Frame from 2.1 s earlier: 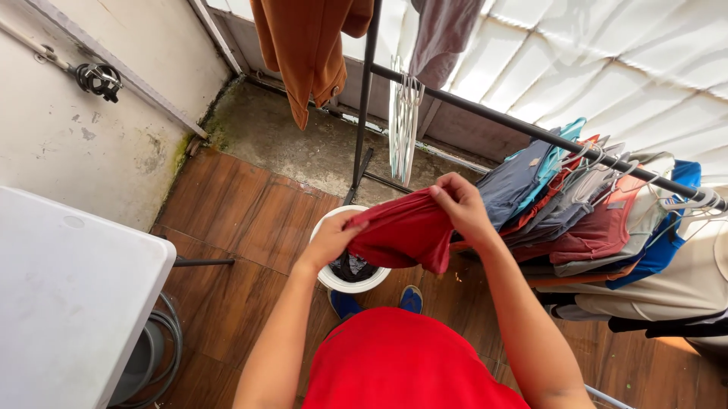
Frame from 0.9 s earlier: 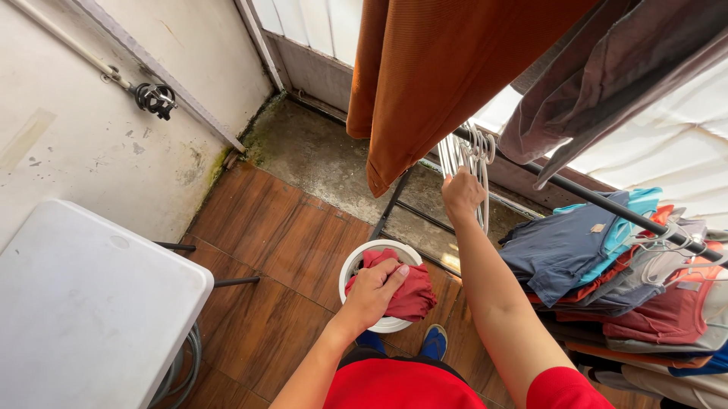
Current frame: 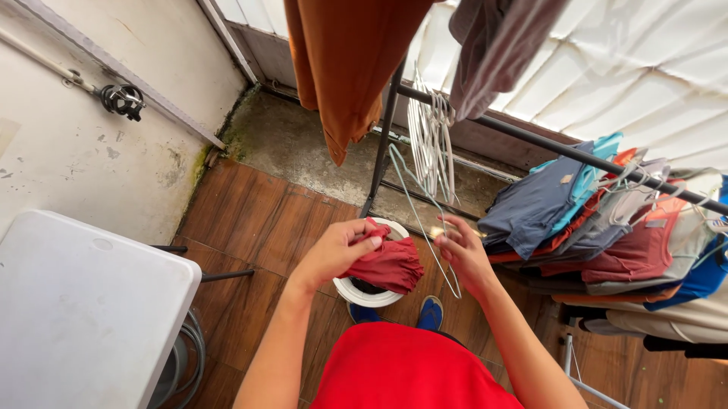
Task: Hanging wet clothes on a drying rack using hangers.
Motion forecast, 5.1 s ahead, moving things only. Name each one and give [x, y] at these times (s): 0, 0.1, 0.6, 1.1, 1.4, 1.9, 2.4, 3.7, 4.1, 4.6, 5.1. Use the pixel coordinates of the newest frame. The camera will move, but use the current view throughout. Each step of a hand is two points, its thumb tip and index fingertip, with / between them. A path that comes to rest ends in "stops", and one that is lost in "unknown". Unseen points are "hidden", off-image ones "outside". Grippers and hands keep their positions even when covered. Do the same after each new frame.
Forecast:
dark red shirt: [389, 262] [391, 267] [411, 256] [448, 275] [461, 290] [445, 278] [467, 274] [437, 277] [432, 279] [451, 288] [451, 275]
light blue wire hanger: [427, 222] [436, 240] [559, 217] [661, 238] [520, 223] [499, 243] [493, 248] [411, 208] [418, 217] [435, 213] [429, 216]
left hand: [379, 241]/[380, 244] [379, 240]/[384, 242] [427, 216]/[435, 217] [446, 226]/[451, 234] [452, 227]/[461, 231] [450, 233]/[455, 229] [461, 287]/[474, 276] [377, 231]/[384, 246] [383, 226]/[389, 245] [396, 230]/[401, 246] [393, 225]/[401, 243]
right hand: [440, 239]/[439, 219] [460, 263]/[458, 251] [597, 267]/[573, 261] [671, 260]/[632, 282] [570, 254]/[543, 271] [561, 236]/[541, 256] [532, 225]/[507, 240] [525, 251]/[529, 244] [505, 283]/[506, 264] [523, 277]/[532, 272] [530, 247]/[532, 241]

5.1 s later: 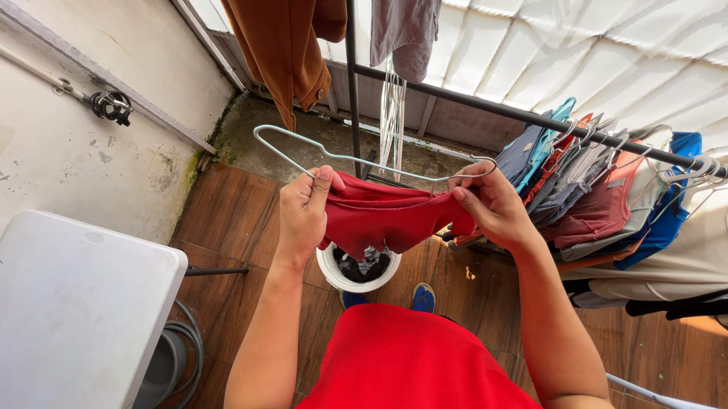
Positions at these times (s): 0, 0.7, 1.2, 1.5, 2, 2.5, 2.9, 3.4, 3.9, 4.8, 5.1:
dark red shirt: [389, 217] [410, 214] [411, 215] [421, 214] [431, 223] [429, 227] [414, 209] [389, 198] [403, 212] [435, 223] [437, 215]
light blue wire hanger: [364, 162] [393, 146] [414, 170] [426, 177] [449, 188] [437, 179] [399, 164] [385, 155] [397, 170] [454, 181] [456, 185]
left hand: [327, 169]/[340, 189] [368, 222]/[367, 191] [360, 210]/[352, 198] [360, 211]/[352, 201] [357, 210]/[342, 200] [400, 184]/[398, 182] [363, 176]/[364, 171] [346, 172]/[346, 165] [360, 182]/[362, 176] [383, 190]/[383, 184] [408, 177]/[400, 175]
right hand: [462, 187]/[463, 182] [484, 153]/[468, 159] [489, 159]/[500, 186] [490, 162]/[512, 185] [477, 182]/[508, 197] [466, 192]/[460, 174] [504, 191]/[508, 186] [486, 202]/[493, 174] [508, 179]/[504, 174] [487, 181]/[484, 181] [477, 188]/[481, 196]

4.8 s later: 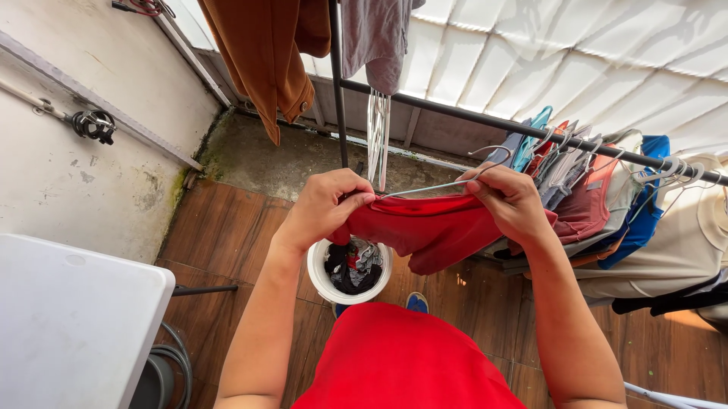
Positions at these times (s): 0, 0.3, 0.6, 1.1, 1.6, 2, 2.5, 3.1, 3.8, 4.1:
dark red shirt: [423, 227] [425, 220] [415, 213] [422, 242] [432, 221] [446, 211] [458, 209] [446, 201] [472, 171] [472, 171]
light blue wire hanger: [438, 186] [441, 190] [453, 178] [459, 210] [472, 178] [500, 160] [504, 172] [490, 150] [483, 143] [483, 143]
left hand: [369, 197]/[369, 192] [393, 184]/[385, 182] [380, 182]/[378, 183] [385, 193]/[382, 187] [425, 200]/[427, 192] [430, 243]/[423, 218] [460, 167]/[485, 173] [411, 204]/[414, 214] [338, 240]/[342, 239] [314, 274]/[318, 272]
right hand: [471, 184]/[468, 185] [461, 192]/[466, 199] [479, 179]/[470, 177] [478, 251]/[473, 245] [467, 219]/[467, 206] [489, 206]/[488, 192] [483, 218]/[486, 201] [471, 186]/[476, 174] [430, 222]/[429, 204] [374, 282]/[369, 275]

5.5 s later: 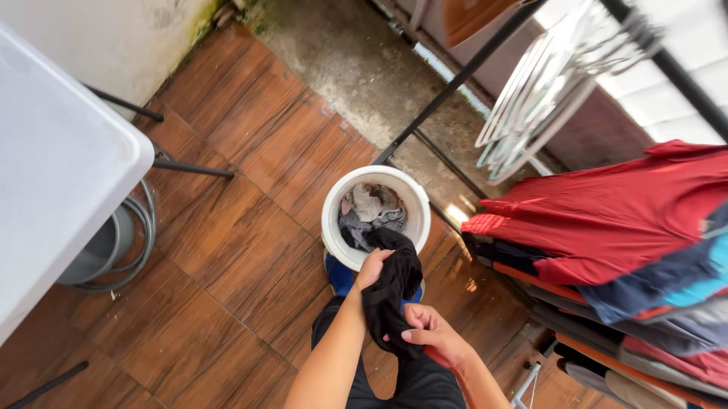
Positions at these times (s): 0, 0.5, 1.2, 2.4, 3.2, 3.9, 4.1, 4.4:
black garment: [394, 290] [445, 274] [498, 295] [450, 222] [416, 209] [438, 208] [436, 207] [426, 209]
pink multi-bar plastic hanger: hidden hidden hidden hidden hidden [579, 131] [570, 123] [535, 141]
left hand: [394, 249]/[399, 246] [438, 312]/[459, 293] [531, 297]/[538, 295] [479, 197]/[475, 196] [480, 180]/[465, 182] [509, 179]/[493, 184] [504, 181]/[488, 187] [492, 179]/[478, 185]
right hand: [405, 334]/[422, 329] [533, 291]/[521, 261] [603, 383]/[603, 354] [549, 271]/[554, 263] [547, 146]/[546, 144] [553, 130]/[554, 136] [558, 129]/[553, 133] [579, 139]/[575, 137]

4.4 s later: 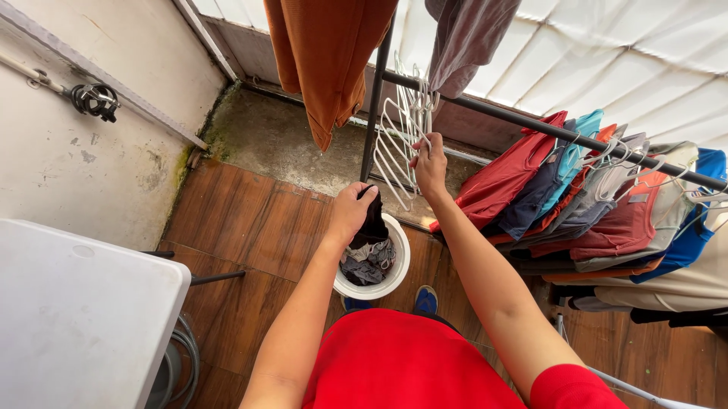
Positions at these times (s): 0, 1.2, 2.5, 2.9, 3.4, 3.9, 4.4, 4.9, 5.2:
black garment: [371, 222] [381, 257] [383, 239] [378, 239] [396, 249] [402, 247] [401, 260] [383, 248] [402, 248]
pink multi-bar plastic hanger: [400, 153] [436, 231] [459, 238] [438, 250] [428, 242] [409, 219] [420, 226] [418, 206] [406, 213]
left hand: [375, 188]/[374, 193] [381, 212]/[377, 217] [361, 194]/[365, 176] [366, 205]/[362, 190] [377, 214]/[378, 202] [389, 221]/[392, 215] [401, 221]/[392, 220] [363, 204]/[360, 199] [357, 214]/[352, 210]
right hand: [422, 142]/[420, 142] [507, 246]/[493, 238] [518, 255]/[465, 247] [475, 252]/[467, 264] [435, 242]/[457, 247] [396, 229]/[397, 224] [420, 227]/[416, 207] [459, 225]/[460, 206] [494, 222]/[492, 213]

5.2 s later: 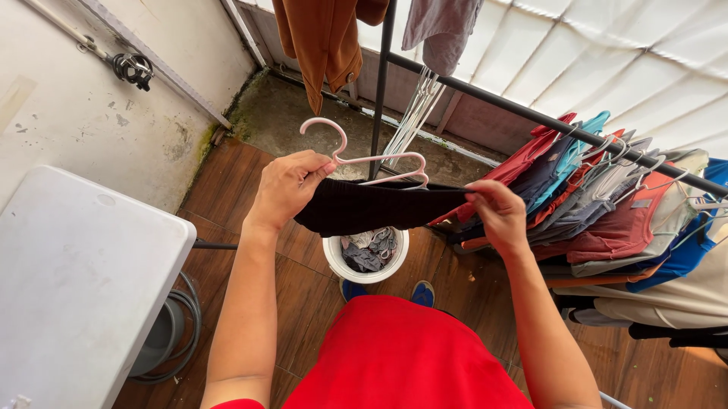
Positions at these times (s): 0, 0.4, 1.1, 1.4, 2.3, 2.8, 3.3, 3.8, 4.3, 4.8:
black garment: [375, 207] [422, 197] [409, 210] [425, 217] [481, 163] [500, 153] [517, 180] stops
pink multi-bar plastic hanger: [375, 166] [383, 180] [422, 179] [441, 184] [528, 127] [535, 139] [563, 153] [574, 160] hidden hidden
left hand: [333, 166]/[330, 164] [368, 188]/[368, 185] [381, 168]/[383, 165] [381, 167]/[384, 167] [447, 198]/[448, 190] [435, 206]/[435, 201] [468, 186]/[460, 156] [451, 190]/[438, 165] [368, 236]/[352, 222] [338, 256]/[332, 251]
right hand: [471, 197]/[469, 188] [483, 154]/[486, 144] [457, 198]/[454, 184] [469, 211]/[469, 209] [501, 150]/[502, 148] [509, 162]/[517, 159] [537, 179]/[546, 177] [506, 214]/[512, 198] [422, 243]/[417, 230] [371, 257]/[369, 249]

